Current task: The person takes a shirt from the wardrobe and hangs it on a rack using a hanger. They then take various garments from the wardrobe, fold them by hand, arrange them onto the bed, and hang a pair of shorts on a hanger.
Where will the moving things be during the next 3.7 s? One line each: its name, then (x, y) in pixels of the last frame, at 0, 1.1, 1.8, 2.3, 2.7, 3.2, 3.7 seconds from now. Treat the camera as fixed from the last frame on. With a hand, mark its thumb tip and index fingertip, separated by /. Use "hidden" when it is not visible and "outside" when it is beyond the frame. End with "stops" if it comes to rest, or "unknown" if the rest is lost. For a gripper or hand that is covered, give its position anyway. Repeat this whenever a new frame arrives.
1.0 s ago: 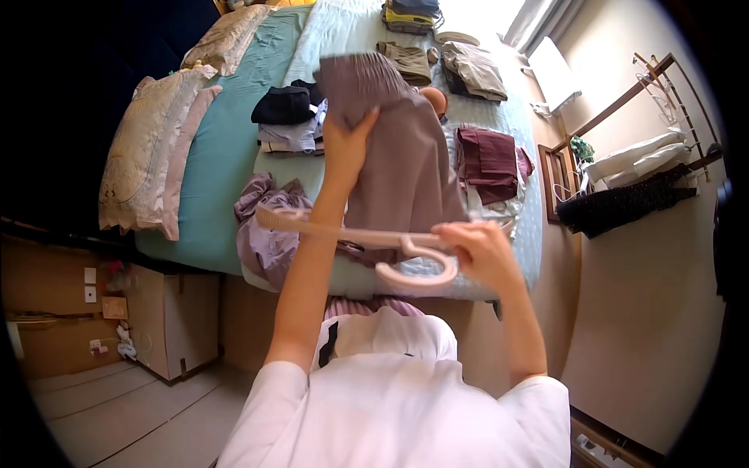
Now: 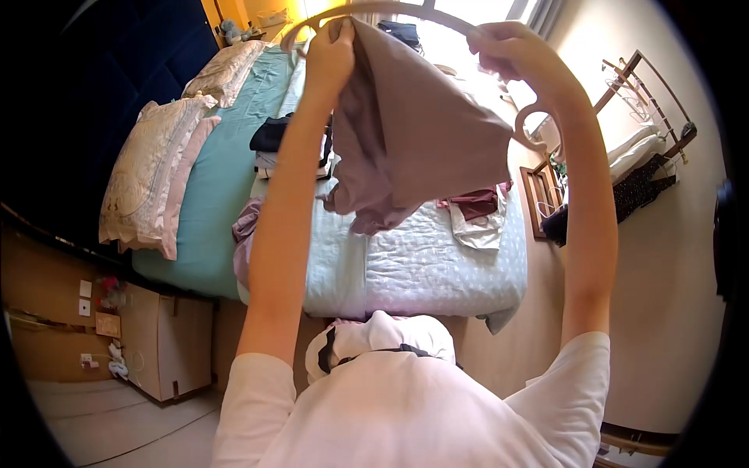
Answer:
mauve shorts: (404, 123) (462, 87) (448, 103) (417, 91) (391, 94) (414, 157) (371, 120)
pink plastic hanger: (427, 16) outside outside outside (419, 4) (418, 15) outside
left hand: (348, 17)/(351, 19) (428, 82)/(375, 60) outside/(414, 8) (383, 26)/(377, 14) (375, 38)/(344, 15) (360, 81)/(367, 71) (289, 72)/(283, 72)
right hand: (476, 35)/(475, 48) outside outside outside/(479, 16) (465, 35)/(462, 46) (463, 24)/(467, 44) (482, 19)/(478, 32)

